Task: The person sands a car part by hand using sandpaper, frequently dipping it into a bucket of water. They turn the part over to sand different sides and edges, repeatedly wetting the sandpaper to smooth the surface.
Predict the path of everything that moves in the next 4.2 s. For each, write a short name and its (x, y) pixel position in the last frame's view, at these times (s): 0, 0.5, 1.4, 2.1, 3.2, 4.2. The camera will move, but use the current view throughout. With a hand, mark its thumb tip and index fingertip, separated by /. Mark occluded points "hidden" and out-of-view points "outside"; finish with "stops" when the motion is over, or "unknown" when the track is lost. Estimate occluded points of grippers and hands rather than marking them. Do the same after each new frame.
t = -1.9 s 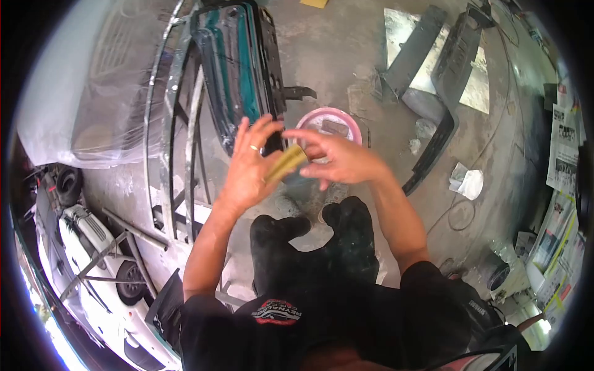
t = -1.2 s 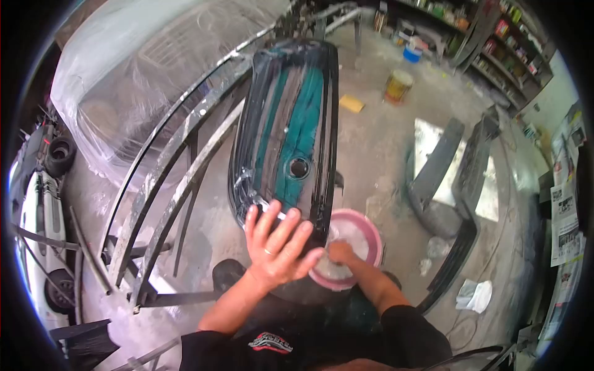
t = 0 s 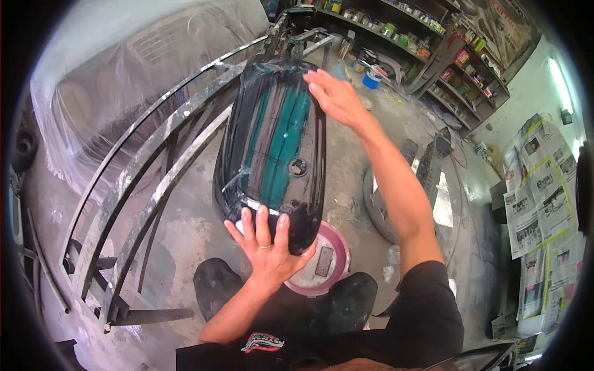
folded grey and yellow sandpaper: (336, 74) (332, 96) (285, 81) (269, 98) (340, 184) (326, 206)
left hand: (311, 235)/(284, 211) (311, 242)/(288, 214) (308, 242)/(264, 215) (304, 241)/(244, 216) (303, 244)/(270, 214) (271, 247)/(242, 213)
right hand: (312, 89)/(308, 78) (311, 111)/(302, 97) (263, 106)/(257, 95) (249, 134)/(243, 123) (303, 207)/(301, 182) (294, 232)/(294, 206)

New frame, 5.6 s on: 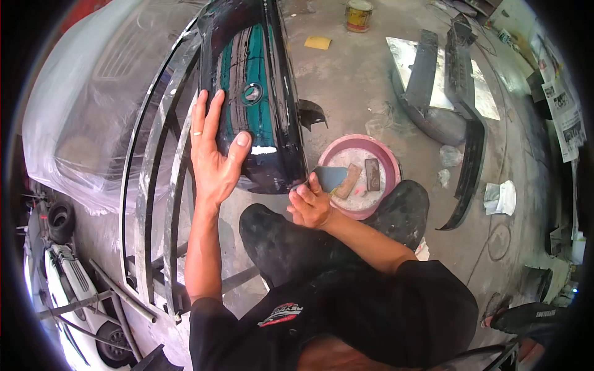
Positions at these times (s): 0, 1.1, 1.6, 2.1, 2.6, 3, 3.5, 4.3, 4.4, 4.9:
folded grey and yellow sandpaper: (329, 179) hidden (323, 34) hidden hidden hidden (359, 202) (356, 173) (356, 169) (353, 151)
left hand: (251, 129)/(222, 90) (253, 130)/(221, 91) (299, 145)/(218, 98) (301, 170)/(278, 117) (304, 171)/(297, 151) (289, 109)/(245, 64) (298, 155)/(264, 74) (250, 104)/(247, 75) (249, 105)/(246, 75) (301, 161)/(275, 112)
right hand: (289, 202)/(288, 189) (273, 27)/(269, 20) (275, 34)/(269, 20) (271, 33)/(268, 19) (272, 33)/(269, 19) (290, 46)/(282, 31) (349, 188)/(350, 188) (357, 193)/(359, 190) (358, 193)/(359, 190) (356, 152)/(358, 146)

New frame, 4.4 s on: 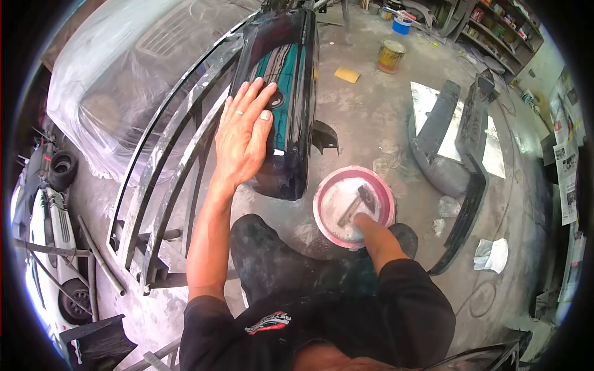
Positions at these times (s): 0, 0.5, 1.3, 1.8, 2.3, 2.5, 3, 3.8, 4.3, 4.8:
folded grey and yellow sandpaper: (353, 199) (355, 182) (322, 232) (322, 224) (337, 208) (322, 194) (327, 180) (322, 168) (328, 190) (321, 202)
left hand: (268, 109)/(272, 84) (300, 169)/(287, 120) (282, 125)/(278, 111) (282, 95)/(282, 65) (298, 96)/(285, 69) (296, 91)/(282, 64) (294, 96)/(301, 73) (291, 93)/(297, 70) (293, 98)/(299, 74) (294, 99)/(299, 74)
right hand: (351, 224)/(353, 222) (357, 184)/(360, 178) (312, 232)/(329, 209) (313, 231)/(323, 220) (315, 189)/(323, 182) (304, 180)/(315, 175) (309, 162)/(321, 162) (307, 150)/(318, 149) (314, 170)/(323, 172) (307, 183)/(317, 183)

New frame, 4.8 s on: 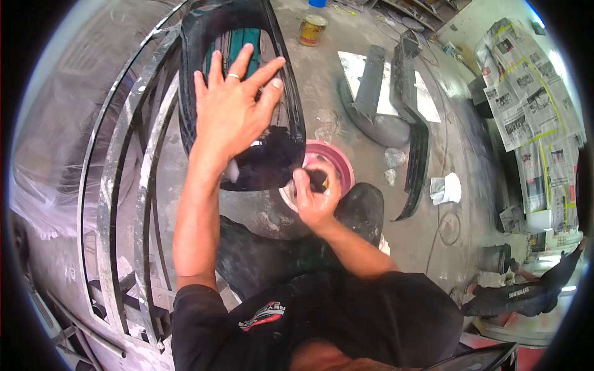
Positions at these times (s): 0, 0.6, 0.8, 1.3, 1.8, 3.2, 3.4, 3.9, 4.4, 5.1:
folded grey and yellow sandpaper: (316, 180) (324, 146) (324, 162) (326, 154) (324, 145) (327, 146) (324, 154) (311, 93) (312, 186) (328, 160)
right hand: (297, 166)/(308, 163) (300, 129)/(308, 130) (301, 146)/(307, 146) (300, 134)/(307, 137) (298, 129)/(305, 133) (298, 126)/(307, 131) (298, 134)/(308, 141) (293, 89)/(301, 94) (294, 174)/(302, 174) (308, 183)/(309, 181)

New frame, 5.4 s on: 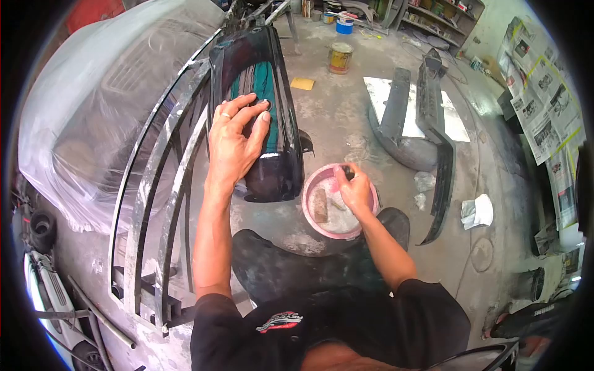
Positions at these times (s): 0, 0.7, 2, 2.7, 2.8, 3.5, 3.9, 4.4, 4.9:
folded grey and yellow sandpaper: (348, 173) (320, 180) (334, 198) (332, 185) (327, 183) (318, 181) (317, 194) (322, 183) (321, 168)
left hand: (264, 114)/(264, 104) (274, 126)/(266, 110) (295, 185)/(278, 132) (272, 110)/(268, 87) (275, 112)/(270, 87) (279, 118)/(266, 100) (276, 118)/(266, 109) stops
right hand: (336, 166)/(341, 166) (301, 168)/(307, 166) (334, 194)/(338, 181) (310, 176)/(314, 168) (307, 174)/(312, 168) (301, 167)/(309, 165) (305, 174)/(311, 174) (305, 173)/(312, 171) (301, 156)/(311, 152)

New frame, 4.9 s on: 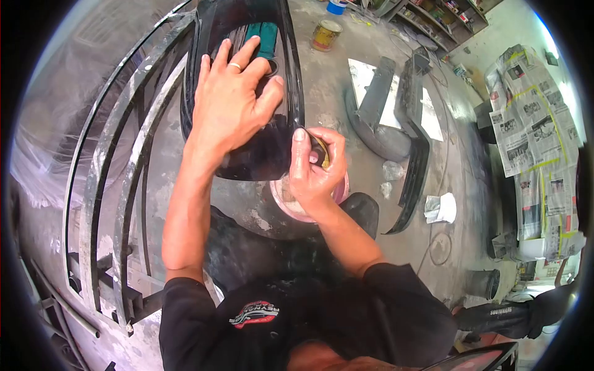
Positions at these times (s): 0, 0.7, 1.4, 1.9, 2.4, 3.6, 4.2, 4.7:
folded grey and yellow sandpaper: (317, 149) (314, 176) (323, 143) (324, 135) (325, 140) (330, 125) (325, 141) (323, 140)
right hand: (296, 133)/(308, 130) (295, 154)/(306, 155) (302, 126)/(312, 128) (306, 115)/(315, 118) (304, 119)/(314, 126) (307, 108)/(317, 116) (303, 120)/(314, 127) (304, 123)/(313, 128)

